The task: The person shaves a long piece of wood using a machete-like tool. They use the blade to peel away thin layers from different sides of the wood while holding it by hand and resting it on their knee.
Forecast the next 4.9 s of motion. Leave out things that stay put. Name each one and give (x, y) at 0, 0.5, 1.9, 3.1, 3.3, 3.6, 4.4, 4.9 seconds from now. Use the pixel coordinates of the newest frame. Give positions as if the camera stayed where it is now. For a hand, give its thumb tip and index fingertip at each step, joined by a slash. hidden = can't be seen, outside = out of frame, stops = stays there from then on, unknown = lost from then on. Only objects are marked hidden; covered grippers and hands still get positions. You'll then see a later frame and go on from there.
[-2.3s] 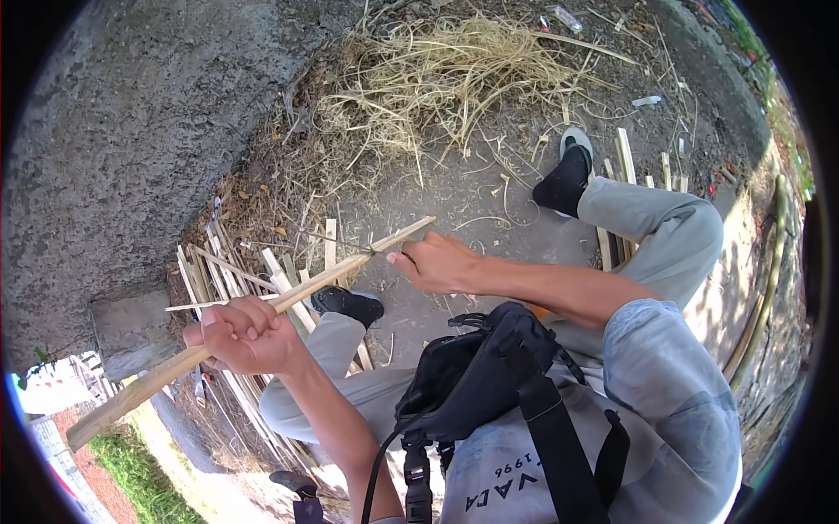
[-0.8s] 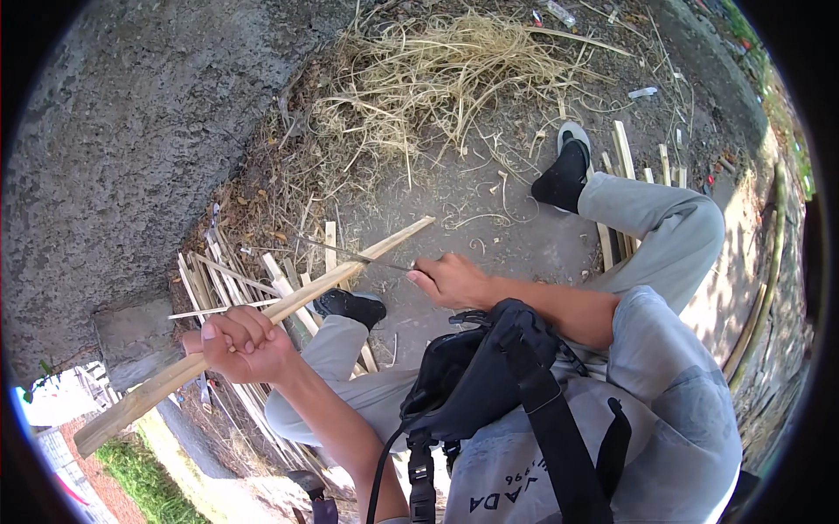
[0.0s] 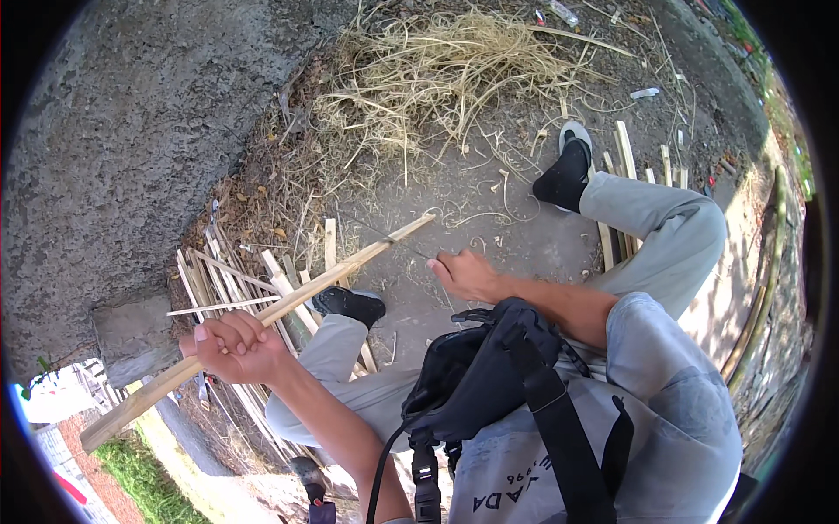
machete with dark blade and wooden handle: (404, 246) (431, 237) (359, 254) (382, 243) (358, 248) (357, 247) (377, 241) (370, 242)
left hand: (196, 323)/(217, 347) (192, 324)/(212, 345) (227, 315)/(228, 331) (225, 310)/(225, 327) (229, 311)/(228, 328) (233, 312)/(233, 329) (253, 293)/(247, 316) (241, 304)/(237, 326)
right hand: (434, 260)/(446, 266) (460, 250)/(470, 256) (393, 259)/(419, 273) (404, 247)/(426, 256) (387, 252)/(406, 262) (390, 253)/(412, 265) (399, 250)/(423, 267) (404, 249)/(427, 265)

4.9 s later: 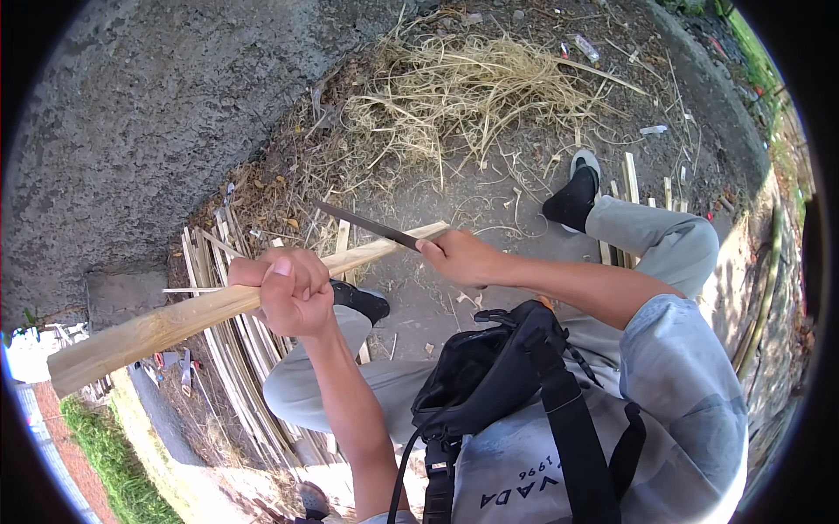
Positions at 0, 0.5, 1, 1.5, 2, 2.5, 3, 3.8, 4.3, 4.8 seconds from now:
machete with dark blade and wooden handle: (392, 234) (369, 238) (372, 240) (375, 242) (404, 210) (362, 243) (382, 236) (365, 240) (397, 232) (378, 233)
left hand: (280, 258)/(270, 280) (278, 256)/(269, 279) (268, 253)/(261, 277) (274, 257)/(265, 278) (271, 273)/(263, 291) (251, 246)/(253, 269) (237, 253)/(250, 279) (245, 257)/(252, 283) (264, 254)/(264, 277) (252, 253)/(259, 280)
right hand: (424, 242)/(442, 263) (409, 250)/(432, 281) (405, 250)/(430, 277) (406, 251)/(431, 284) (421, 222)/(445, 251) (393, 249)/(409, 265) (400, 240)/(414, 250) (403, 244)/(416, 255) (415, 240)/(430, 252) (408, 242)/(422, 253)

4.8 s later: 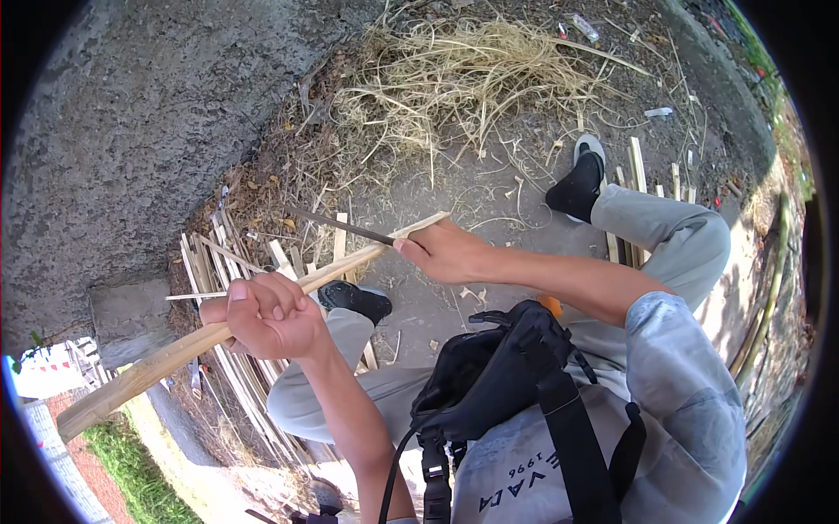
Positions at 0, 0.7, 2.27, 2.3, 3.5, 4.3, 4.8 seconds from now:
long pale bamboo strip: (302, 286) (305, 283) (311, 291) (314, 287) (299, 284) (321, 305) (329, 306)
machete with dark blade and wooden handle: (372, 236) (393, 226) (446, 228) (447, 227) (395, 247) (375, 255) (429, 234)
left hand: (233, 284)/(243, 309) (234, 282)/(243, 310) (240, 303)/(243, 328) (243, 297)/(246, 323) (250, 314)/(246, 321) (276, 345)/(270, 352) (283, 336)/(278, 341)
right hand: (404, 245)/(420, 255) (423, 235)/(432, 244) (457, 249)/(466, 258) (464, 244)/(472, 254) (419, 254)/(431, 265) (406, 268)/(417, 274) (443, 249)/(453, 260)

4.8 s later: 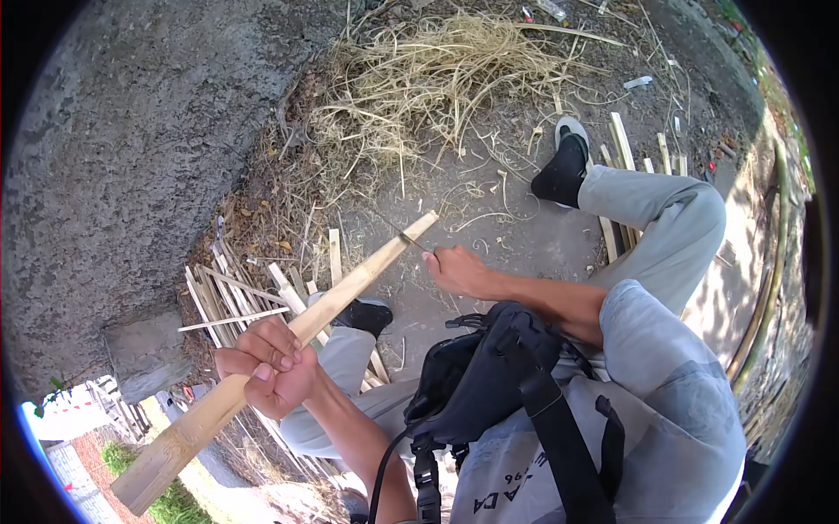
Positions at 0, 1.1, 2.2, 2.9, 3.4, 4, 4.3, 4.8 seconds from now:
long pale bamboo strip: (300, 330) (284, 321) (277, 317) (274, 315) (275, 316) (270, 324) (270, 319) (254, 327)
machete with dark blade and wooden handle: (408, 238) (396, 237) (411, 231) (427, 226) (425, 240) (413, 241) (437, 226) (449, 212)
left hand: (261, 362)/(259, 367) (236, 361)/(238, 367) (234, 353)/(234, 359) (231, 345)/(230, 350) (231, 347)/(233, 354) (225, 349)/(229, 357) (225, 342)/(228, 350) (217, 343)/(219, 343)
right hand: (423, 252)/(436, 260) (411, 247)/(425, 257) (436, 250)/(447, 257) (452, 246)/(463, 255) (451, 257)/(459, 263) (447, 250)/(458, 256) (463, 248)/(475, 258) (461, 229)/(479, 244)

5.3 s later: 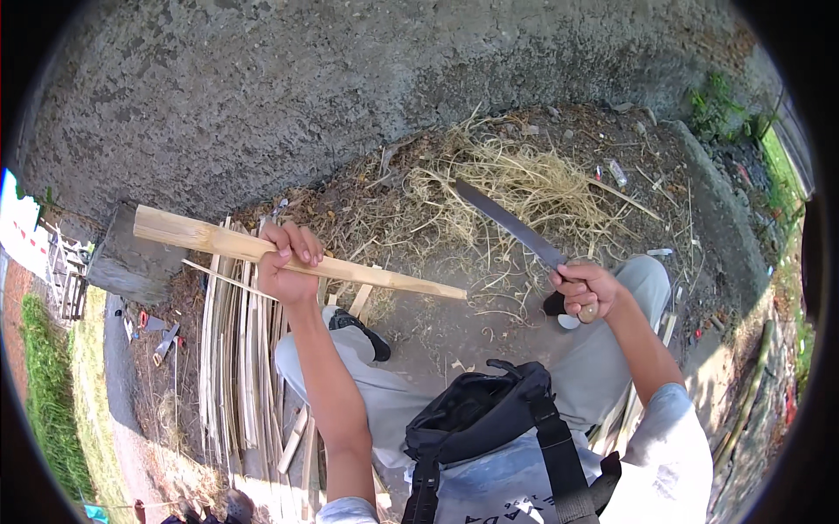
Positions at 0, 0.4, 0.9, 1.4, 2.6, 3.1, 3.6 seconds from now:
long pale bamboo strip: (315, 265) (340, 232) (348, 214) (344, 219) (340, 220) (360, 212) (473, 159)
machete with dark blade and wooden handle: (522, 232) (480, 214) (460, 229) (451, 235) (452, 227) (493, 188) (519, 145)
left hand: (285, 247)/(282, 250) (333, 196)/(340, 196) (371, 184)/(374, 171) (372, 187)/(364, 182) (361, 189)/(355, 176) (360, 189)/(345, 181) (505, 179)/(486, 154)
right hand: (561, 260)/(562, 277) (508, 278)/(514, 275) (502, 294)/(504, 289) (495, 299)/(500, 295) (492, 290)/(497, 289) (474, 262)/(495, 257) (480, 217)/(505, 210)

